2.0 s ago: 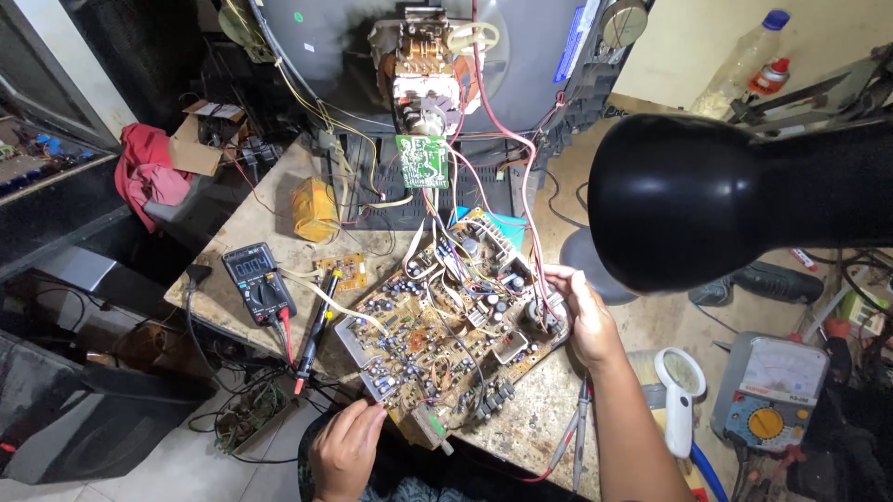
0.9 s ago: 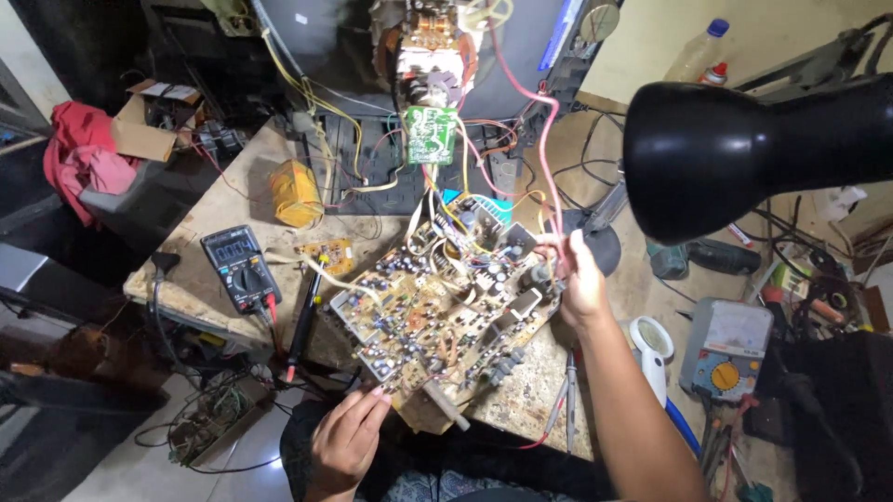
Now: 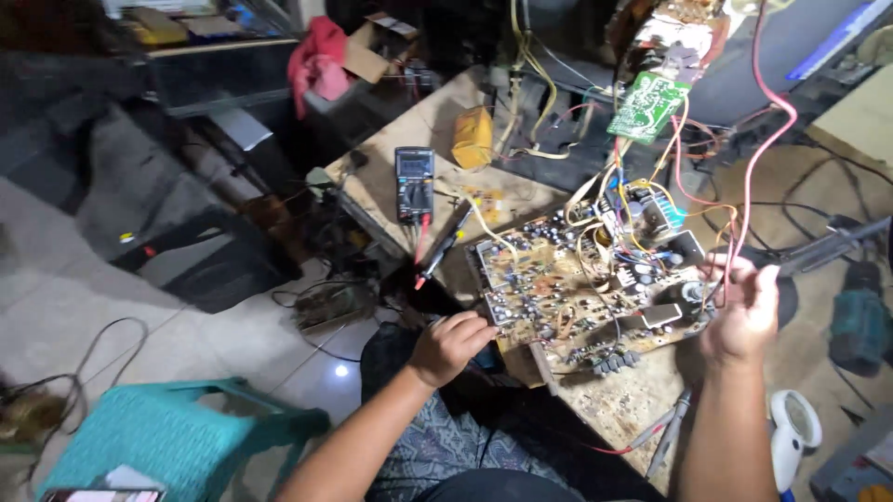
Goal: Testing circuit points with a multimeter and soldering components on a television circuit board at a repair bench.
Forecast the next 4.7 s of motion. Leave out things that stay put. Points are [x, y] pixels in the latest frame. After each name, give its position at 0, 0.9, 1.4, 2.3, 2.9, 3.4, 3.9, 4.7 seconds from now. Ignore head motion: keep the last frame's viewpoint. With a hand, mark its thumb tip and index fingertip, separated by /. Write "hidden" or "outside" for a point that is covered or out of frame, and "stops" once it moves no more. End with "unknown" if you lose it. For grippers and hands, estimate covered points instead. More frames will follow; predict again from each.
large television circuit board: [593, 296] [595, 283] [585, 285] [572, 281] [574, 283] [575, 273] stops
left hand: [486, 333]/[492, 330] [493, 328]/[477, 333] [494, 331]/[483, 322] [488, 340]/[463, 309] [488, 344]/[468, 306] [489, 335]/[471, 302] [481, 338]/[464, 305] [483, 337]/[460, 301]
right hand: [773, 268]/[714, 259] [751, 268]/[712, 264] [728, 270]/[697, 261] [749, 251]/[695, 248] [758, 257]/[715, 254] [754, 247]/[698, 241] [753, 249]/[695, 242] [758, 252]/[707, 256]

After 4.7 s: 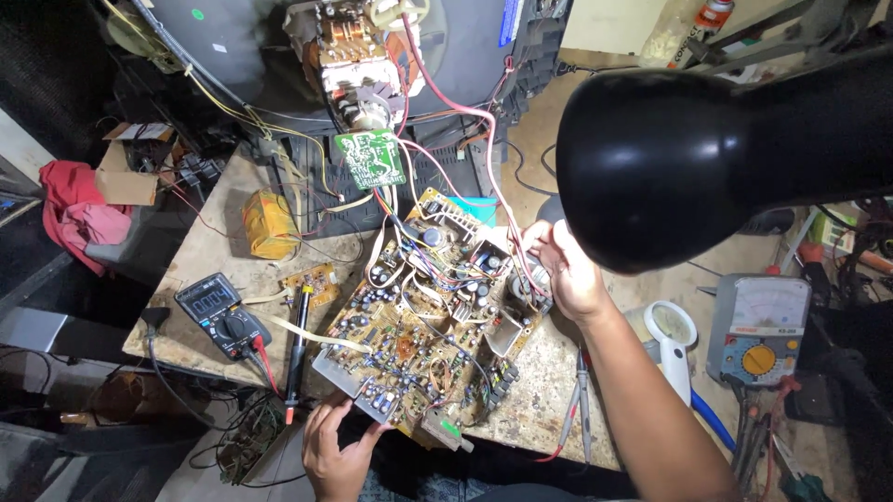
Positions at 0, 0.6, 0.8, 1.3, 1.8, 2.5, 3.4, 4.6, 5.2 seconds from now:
large television circuit board: [430, 318] [432, 315] [431, 316] [431, 316] [433, 352] [462, 394] [439, 337] [421, 311] [416, 306]
left hand: [389, 425]/[346, 407] [390, 425]/[345, 404] [390, 425]/[345, 404] [390, 424]/[346, 405] [384, 456]/[350, 429] [335, 475]/[322, 447] [326, 420]/[334, 398] [316, 373]/[304, 349] [304, 361]/[311, 353]
right hand: [563, 223]/[528, 247] [561, 225]/[528, 251] [560, 226]/[530, 252] [562, 225]/[530, 254] [568, 233]/[540, 253] [606, 324]/[596, 302] [574, 278]/[573, 294] [531, 234]/[549, 270] [578, 344]/[567, 328]

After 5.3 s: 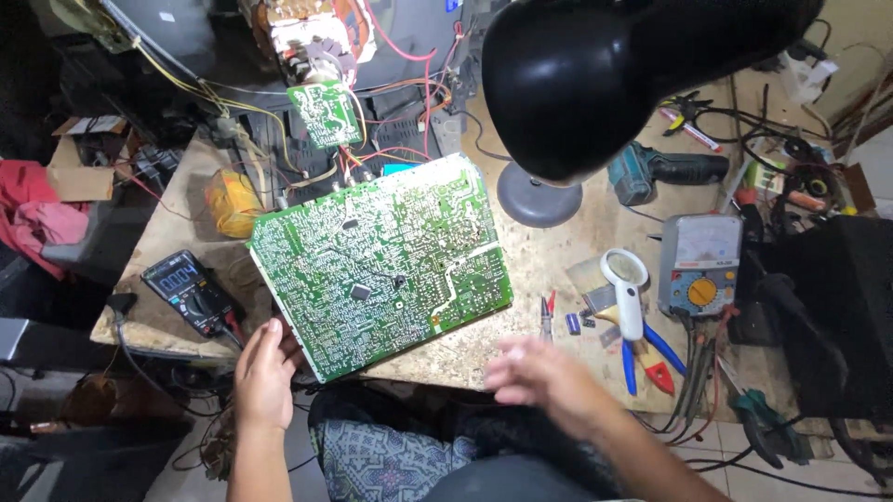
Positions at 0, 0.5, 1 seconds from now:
left hand: [274, 326]/[284, 320] [304, 361]/[302, 343] [294, 383]/[283, 373]
right hand: [509, 353]/[493, 342] [466, 334]/[460, 329] [466, 323]/[460, 330]

